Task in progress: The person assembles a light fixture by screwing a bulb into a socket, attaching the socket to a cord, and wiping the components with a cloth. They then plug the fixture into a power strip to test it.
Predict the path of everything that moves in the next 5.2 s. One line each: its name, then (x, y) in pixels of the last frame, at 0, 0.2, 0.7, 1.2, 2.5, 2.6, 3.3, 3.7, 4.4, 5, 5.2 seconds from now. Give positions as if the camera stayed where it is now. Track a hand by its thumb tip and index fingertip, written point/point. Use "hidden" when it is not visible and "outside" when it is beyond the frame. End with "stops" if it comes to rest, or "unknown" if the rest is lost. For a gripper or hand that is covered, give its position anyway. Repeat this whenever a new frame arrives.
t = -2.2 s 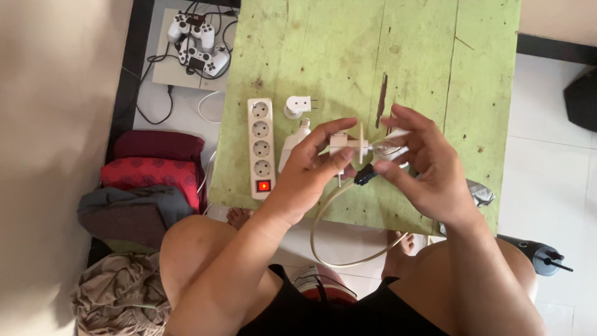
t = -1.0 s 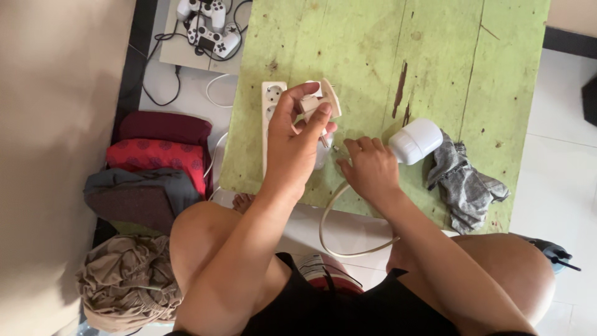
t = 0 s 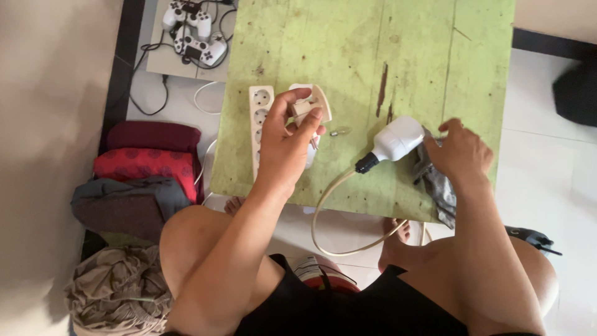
white plug-in lamp socket: (303, 110) (308, 112) (372, 131) (370, 141) (390, 175) (388, 198) (393, 200) (391, 182) (378, 179) (368, 177) (368, 175)
white plastic socket collar plate: (322, 103) (327, 107) (396, 132) (392, 147) (392, 190) (392, 191) (392, 192) (420, 181) (374, 190) (366, 171) (366, 168)
grey patterned cloth: (436, 182) (446, 176) outside hidden (479, 209) (465, 210) (435, 206) (461, 207) (443, 184) (480, 169) (470, 161)
left hand: (319, 111)/(311, 94) (326, 114)/(317, 98) (382, 147)/(382, 118) (369, 157)/(381, 124) (376, 168)/(410, 160) (385, 172)/(407, 166) (394, 184)/(396, 178) (424, 232)/(420, 165) (366, 199)/(381, 153) (365, 177)/(366, 157) (375, 176)/(373, 154)
right hand: (427, 139)/(443, 128) (425, 159)/(441, 145) outside (527, 160)/(535, 153) (417, 196)/(418, 181) (413, 196)/(409, 183) (414, 192)/(405, 186) (440, 179)/(423, 175) (380, 209)/(409, 159) (493, 138)/(518, 126) (472, 146)/(493, 124)

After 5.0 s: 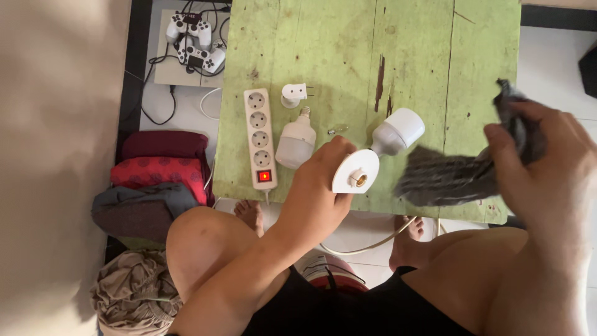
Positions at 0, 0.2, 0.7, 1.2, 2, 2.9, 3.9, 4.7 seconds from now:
white plug-in lamp socket: (358, 177) (356, 176) (375, 192) (382, 193) (365, 173) (376, 168) (374, 158) (382, 170)
white plastic socket collar plate: (355, 172) (354, 169) (370, 187) (377, 189) (376, 178) (389, 173) (425, 162) (446, 184)
grey patterned cloth: (471, 163) (466, 155) (464, 143) stops
left hand: (356, 178)/(354, 158) (364, 176)/(359, 154) (361, 198)/(379, 158) (370, 205)/(377, 164) (359, 188)/(367, 151) (374, 174)/(375, 142) (377, 176)/(386, 158) (382, 198)/(380, 144)
right hand: (491, 130)/(518, 115) (474, 139)/(495, 115) (373, 207)/(387, 158) (371, 206)/(388, 163) (362, 194)/(387, 151) (369, 182)/(396, 160) (426, 183)/(438, 124) (410, 187)/(407, 166)

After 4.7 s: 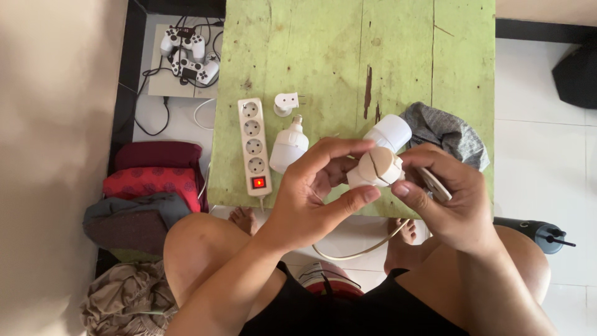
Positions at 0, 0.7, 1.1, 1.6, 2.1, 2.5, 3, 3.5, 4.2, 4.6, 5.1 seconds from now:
white plug-in lamp socket: (375, 169) (380, 179) (382, 182) (389, 181) (387, 180) (390, 182) (384, 171) (384, 175) (388, 177) (386, 175) (378, 178)
white plastic socket collar plate: (435, 183) (444, 196) (445, 201) (448, 205) (446, 209) (453, 203) (433, 209) (438, 208) (448, 205) (444, 210) (463, 213)
left hand: (375, 194)/(373, 144) (377, 199)/(385, 156) (377, 189)/(392, 162) (375, 194)/(378, 155) (369, 188)/(382, 158) (376, 194)/(393, 164) (363, 199)/(396, 176) (369, 201)/(401, 183) (369, 197)/(395, 181) (366, 203)/(398, 185) (384, 203)/(391, 160)
right hand: (401, 186)/(399, 167) (395, 194)/(400, 164) (388, 196)/(404, 170) (392, 197)/(409, 165) (395, 195)/(405, 166) (397, 199)/(408, 164) (404, 193)/(406, 164) (407, 192)/(408, 169) (404, 196)/(409, 174) (403, 198)/(409, 174) (408, 195)/(416, 174)

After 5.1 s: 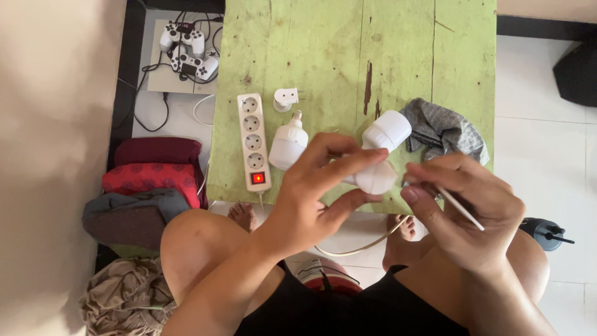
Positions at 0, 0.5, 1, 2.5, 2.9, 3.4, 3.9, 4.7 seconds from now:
white plug-in lamp socket: (374, 175) (361, 157) (349, 179) (357, 185) (371, 180) (367, 187) (367, 192) (369, 181)
white plastic socket collar plate: (460, 208) (446, 182) (411, 180) (374, 181) (392, 178) (392, 177) (386, 185) (398, 179)
left hand: (380, 200)/(386, 156) (357, 172)/(370, 132) (332, 152)/(355, 163) (346, 183)/(354, 168) (362, 198)/(376, 159) (380, 218)/(382, 168) (384, 219)/(382, 180) (379, 203)/(374, 158)
right hand: (405, 191)/(413, 169) (500, 152)/(423, 142) (379, 206)/(429, 137) (366, 215)/(381, 157) (417, 191)/(383, 154) (409, 190)/(385, 154) (413, 190)/(376, 166) (420, 196)/(396, 146)

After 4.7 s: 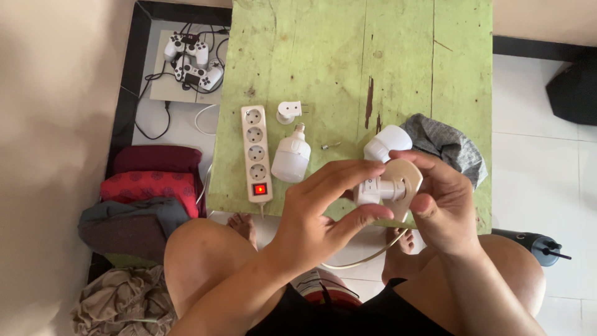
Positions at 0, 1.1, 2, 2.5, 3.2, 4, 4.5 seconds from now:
white plug-in lamp socket: (375, 190) (356, 188) (367, 192) (368, 184) (353, 182) (355, 189) (357, 188)
white plastic socket collar plate: (401, 189) (383, 175) (387, 199) (378, 184) (356, 178) (355, 187) (361, 188)
left hand: (384, 212)/(380, 168) (366, 199)/(363, 173) (363, 205)/(383, 173) (351, 190)/(373, 157) (348, 168)/(364, 146) (340, 163)/(350, 141) (341, 154)/(364, 167)
right hand: (423, 205)/(398, 157) (394, 193)/(384, 146) (372, 224)/(408, 167) (365, 204)/(400, 158) (351, 209)/(367, 158) (357, 208)/(360, 161) (355, 213)/(376, 156)

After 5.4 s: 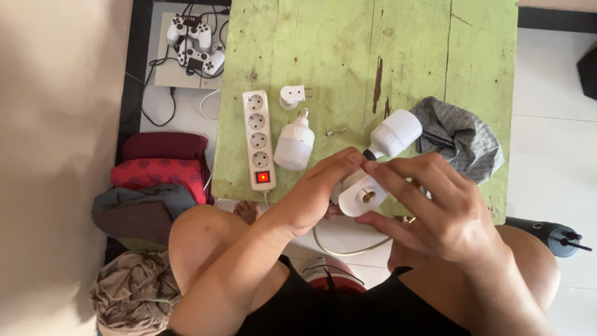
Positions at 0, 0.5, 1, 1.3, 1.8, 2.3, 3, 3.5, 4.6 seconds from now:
white plug-in lamp socket: (363, 194) (373, 179) (363, 180) (376, 198) (378, 202) (380, 203) (378, 197) (374, 188) (348, 178)
white plastic socket collar plate: (363, 193) (369, 180) (381, 191) (373, 195) (375, 199) (380, 197) (379, 192) (375, 183) (345, 172)
grey patterned cloth: (457, 138) (457, 138) (457, 138) (457, 138) (457, 138) (457, 138) (457, 138) (457, 138) (497, 115)
left hand: (351, 156)/(370, 165) (340, 153)/(368, 154) (357, 178)/(367, 159) (362, 158)/(384, 173) (363, 163)/(383, 179) (361, 162)/(390, 174) (360, 159)/(386, 168) (353, 155)/(377, 163) (319, 141)/(344, 151)
right hand: (364, 213)/(378, 162) (340, 205)/(391, 164) (372, 220)/(378, 182) (376, 212)/(372, 168) (365, 227)/(386, 172) (354, 221)/(395, 163) (356, 219)/(390, 159) (353, 205)/(392, 153) (498, 171)/(509, 156)

